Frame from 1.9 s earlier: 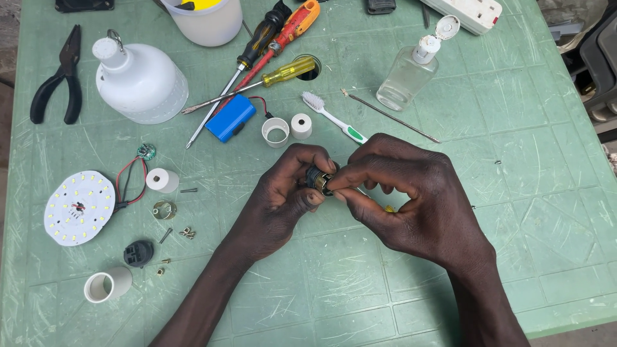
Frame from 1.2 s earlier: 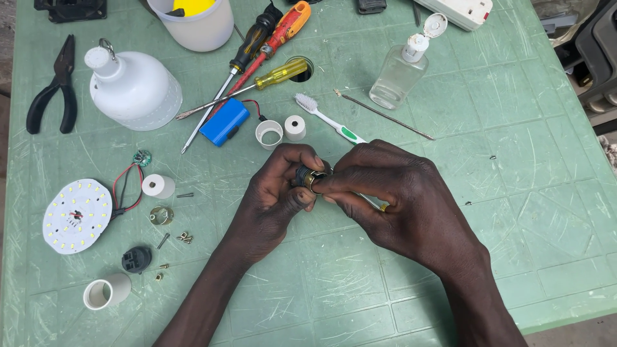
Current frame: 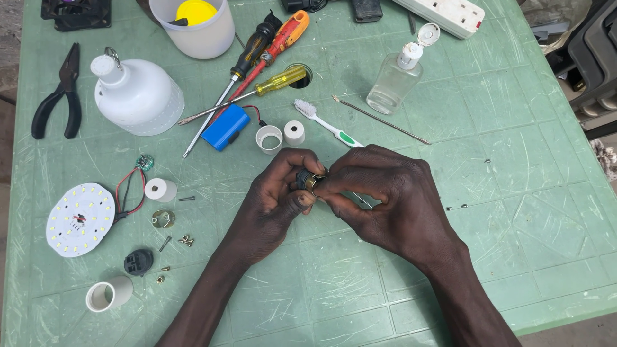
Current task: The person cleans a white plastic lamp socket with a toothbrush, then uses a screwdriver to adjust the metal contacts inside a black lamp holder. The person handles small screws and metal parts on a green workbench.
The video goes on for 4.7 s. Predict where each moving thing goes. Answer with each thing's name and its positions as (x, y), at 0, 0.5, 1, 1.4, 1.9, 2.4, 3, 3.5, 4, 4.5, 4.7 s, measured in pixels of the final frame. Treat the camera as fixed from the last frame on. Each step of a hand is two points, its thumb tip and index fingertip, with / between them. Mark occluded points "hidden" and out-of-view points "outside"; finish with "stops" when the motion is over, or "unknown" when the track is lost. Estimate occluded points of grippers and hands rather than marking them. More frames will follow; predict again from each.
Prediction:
black lamp holder with metal collar: (308, 180) (306, 178) (305, 179) (307, 183) (305, 184) (293, 186) (298, 179) (307, 184) stops
long yellow-handled screwdriver: (371, 206) (371, 206) (371, 206) (371, 206) (371, 206) (371, 221) (503, 249) (436, 250) stops
left hand: (310, 194)/(320, 171) (309, 192)/(318, 171) (306, 191)/(311, 169) (307, 195)/(314, 172) (307, 197)/(305, 171) (296, 201)/(297, 175) (301, 194)/(299, 169) (310, 196)/(311, 174) (312, 199)/(315, 175) stops
right hand: (321, 190)/(315, 194) (320, 188)/(320, 193) (315, 192)/(311, 186) (318, 197)/(316, 185) (326, 189)/(327, 174) (388, 248)/(392, 230) (574, 286)/(556, 258) (479, 271)/(480, 258) (478, 273)/(482, 259) (482, 276)/(485, 259) (483, 275)/(484, 260)

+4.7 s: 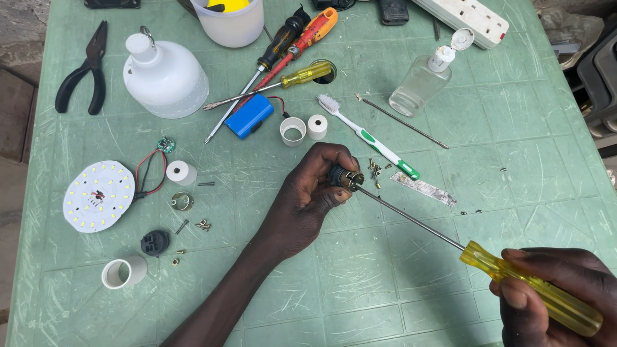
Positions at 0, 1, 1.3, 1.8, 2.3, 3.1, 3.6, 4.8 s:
black lamp holder with metal collar: (345, 177) (350, 182) (354, 183) (356, 182) (280, 151) (263, 128) (307, 161) (320, 155)
long yellow-handled screwdriver: (469, 253) (465, 255) (454, 271) (450, 268) (413, 181) (402, 140) (461, 137) (422, 193)
left hand: (349, 190)/(352, 169) (353, 192)/(357, 177) (355, 193)/(361, 176) (360, 191)/(364, 177) (287, 156)/(284, 141) (271, 136)/(258, 118) (270, 178)/(325, 161) (320, 168)/(327, 146)
right hand: (516, 275)/(516, 260) (502, 267)/(482, 251) (461, 288)/(480, 283) (462, 279)/(456, 282) (433, 206)/(429, 177) (413, 161)/(435, 136) (472, 133)/(480, 122) (389, 195)/(397, 198)

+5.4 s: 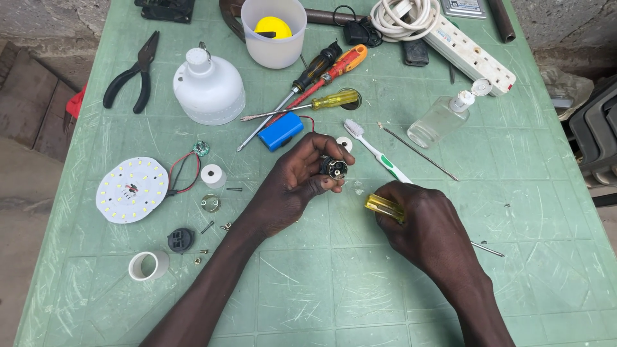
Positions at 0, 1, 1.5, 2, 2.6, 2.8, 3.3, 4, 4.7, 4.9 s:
black lamp holder with metal collar: (334, 168) (339, 177) (336, 178) (335, 178) (336, 180) (336, 181) (335, 182) stops
long yellow-handled screwdriver: (403, 213) (397, 205) (402, 206) (520, 212) (455, 239) (452, 239) (444, 239) (434, 261) (434, 262) (430, 265)
left hand: (334, 178)/(337, 162) (336, 191)/(350, 173) (338, 193)/(348, 173) (334, 192)/(342, 172) (330, 192)/(346, 175) (330, 192)/(346, 175) (329, 193)/(344, 176) (330, 196)/(347, 180) stops
right hand: (386, 219)/(383, 210) (368, 205)/(350, 190) (357, 199)/(345, 181) (570, 215)/(558, 199) (503, 274)/(494, 241) (501, 273)/(491, 241) (480, 266)/(477, 239) (459, 276)/(457, 268) (453, 281)/(457, 266) (442, 288)/(450, 264)

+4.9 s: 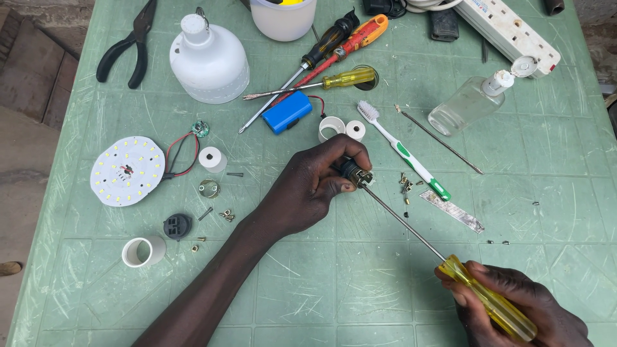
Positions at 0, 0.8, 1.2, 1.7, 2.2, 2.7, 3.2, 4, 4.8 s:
black lamp holder with metal collar: (355, 173) (354, 173) (355, 173) (358, 175) (359, 174) (362, 170) (363, 169) (322, 133) (326, 132)
long yellow-handled screwdriver: (449, 264) (443, 258) (437, 259) (432, 262) (427, 256) (427, 251) (424, 245) (413, 167) (412, 171)
left hand: (341, 183)/(365, 170) (340, 185)/(366, 171) (336, 184)/(367, 171) (337, 185)/(369, 171) (337, 181)/(370, 169) (339, 177)/(373, 167) (337, 175)/(375, 164) (316, 139)/(330, 126) (313, 138)/(335, 123)
right hand: (461, 289)/(472, 265) (463, 269)/(465, 266) (430, 281)/(457, 273) (442, 280)/(444, 282) (434, 282)/(446, 278) (432, 274)/(452, 272) (417, 260)/(444, 249) (428, 182)/(436, 168) (419, 192)/(434, 172)

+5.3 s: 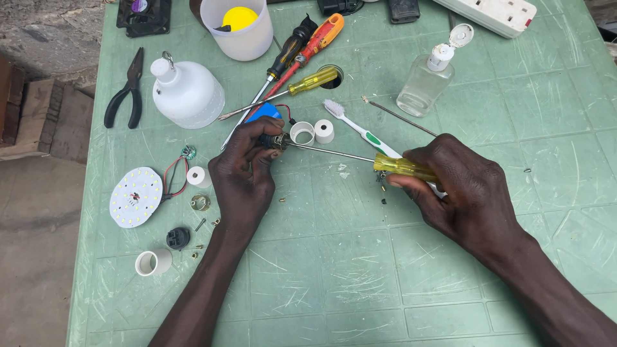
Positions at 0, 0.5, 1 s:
left hand: (267, 151)/(277, 133) (276, 147)/(281, 131) (274, 148)/(281, 118)
right hand: (392, 181)/(406, 162) (401, 180)/(421, 149) (402, 171)/(409, 153)

